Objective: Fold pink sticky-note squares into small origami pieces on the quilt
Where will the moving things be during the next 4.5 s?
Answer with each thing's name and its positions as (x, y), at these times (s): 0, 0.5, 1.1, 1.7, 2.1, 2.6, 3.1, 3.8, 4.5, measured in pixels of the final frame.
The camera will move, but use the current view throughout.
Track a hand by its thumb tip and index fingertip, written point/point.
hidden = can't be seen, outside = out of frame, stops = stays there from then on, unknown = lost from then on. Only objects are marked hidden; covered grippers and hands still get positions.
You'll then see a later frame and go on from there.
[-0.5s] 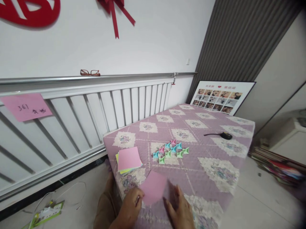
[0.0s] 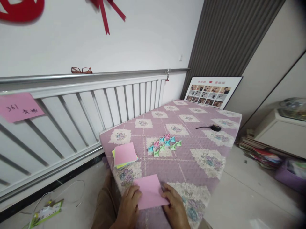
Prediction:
pink paper square: (150, 192) (156, 202) (155, 199) stops
left hand: (135, 203)/(143, 197) (139, 211)/(146, 208) (150, 217)/(155, 201) outside/(158, 201) outside/(158, 200) outside/(158, 200) outside/(158, 199) outside/(158, 200) outside/(161, 206)
right hand: (165, 200)/(161, 197) (166, 213)/(163, 204) (164, 203)/(165, 192) (165, 200)/(167, 188) (165, 201)/(166, 188) (165, 201)/(166, 189) (165, 201)/(167, 189) (165, 201)/(166, 189) (168, 200)/(169, 189)

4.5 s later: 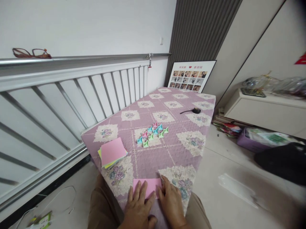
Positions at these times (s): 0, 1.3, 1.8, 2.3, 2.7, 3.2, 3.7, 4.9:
left hand: (152, 221)/(155, 193) (148, 220)/(154, 194) (147, 219)/(153, 194) (147, 220)/(153, 194) (150, 220)/(154, 194) (151, 218)/(153, 195) (144, 219)/(148, 194) (128, 215)/(136, 198)
right hand: (161, 187)/(161, 175) (164, 195)/(162, 191) (163, 194)/(162, 193) (164, 189)/(164, 194) (165, 188)/(164, 191) (152, 199)/(146, 193) (154, 195)/(148, 191) (149, 199)/(144, 194)

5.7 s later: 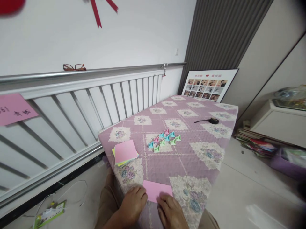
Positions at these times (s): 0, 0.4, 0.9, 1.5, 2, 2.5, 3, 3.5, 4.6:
pink paper square: (158, 191) (157, 190) (159, 200) (162, 204) (161, 199) (160, 199) (160, 199) (160, 200) (160, 197)
left hand: (145, 199)/(146, 198) (146, 198)/(145, 197) (153, 227)/(153, 216) (153, 212)/(158, 212) (153, 202)/(153, 207) (153, 200)/(152, 206) (153, 200)/(152, 206) (153, 201)/(152, 207) (162, 209)/(163, 208)
right hand: (161, 206)/(156, 198) (161, 203)/(157, 200) (171, 207)/(161, 201) (174, 212)/(167, 208) (169, 202)/(170, 208) (167, 201)/(170, 207) (167, 200)/(171, 209) (168, 201)/(171, 210) (168, 200)/(171, 204)

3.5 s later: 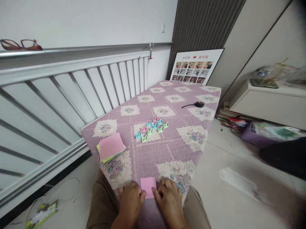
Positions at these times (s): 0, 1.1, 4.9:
left hand: (142, 190)/(141, 195) (150, 196)/(151, 195) (143, 201)/(147, 199)

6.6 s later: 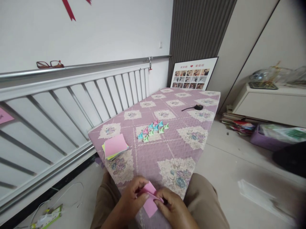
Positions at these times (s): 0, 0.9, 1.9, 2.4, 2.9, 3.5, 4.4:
pink paper square: (150, 198) (145, 208) (144, 203) (143, 202) (145, 206) (147, 203) (146, 207)
left hand: (147, 195)/(150, 188) (143, 199)/(143, 201) (140, 190)/(139, 198) (138, 189)/(138, 198) (137, 193)/(138, 201) (138, 192)/(135, 197) (142, 195)/(141, 203)
right hand: (155, 198)/(157, 205) (155, 211)/(159, 217) (154, 195)/(157, 198) (150, 193)/(153, 201) (152, 192)/(154, 201) (155, 192)/(156, 200) (147, 192)/(149, 205)

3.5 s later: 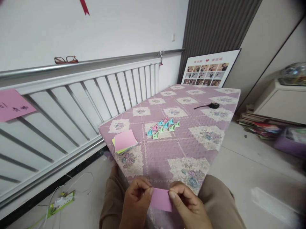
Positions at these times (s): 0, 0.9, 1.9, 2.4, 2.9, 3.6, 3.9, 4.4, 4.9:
pink paper square: (161, 200) (160, 204) (158, 199) (159, 200) (158, 209) (153, 203) (152, 197) (161, 197) (156, 187)
left hand: (152, 188)/(149, 193) (155, 191)/(154, 200) (152, 187)/(153, 196) (151, 184)/(151, 195) (155, 190)/(153, 195) (146, 183)/(143, 191) (144, 180)/(142, 188) (153, 194)/(147, 201) (149, 189)/(147, 198)
right hand: (170, 190)/(171, 199) (162, 189)/(163, 202) (162, 189)/(163, 195) (164, 187)/(163, 196) (160, 192)/(163, 204) (167, 189)/(170, 199) (158, 197)/(157, 195) (166, 187)/(170, 198) (159, 195)/(164, 206)

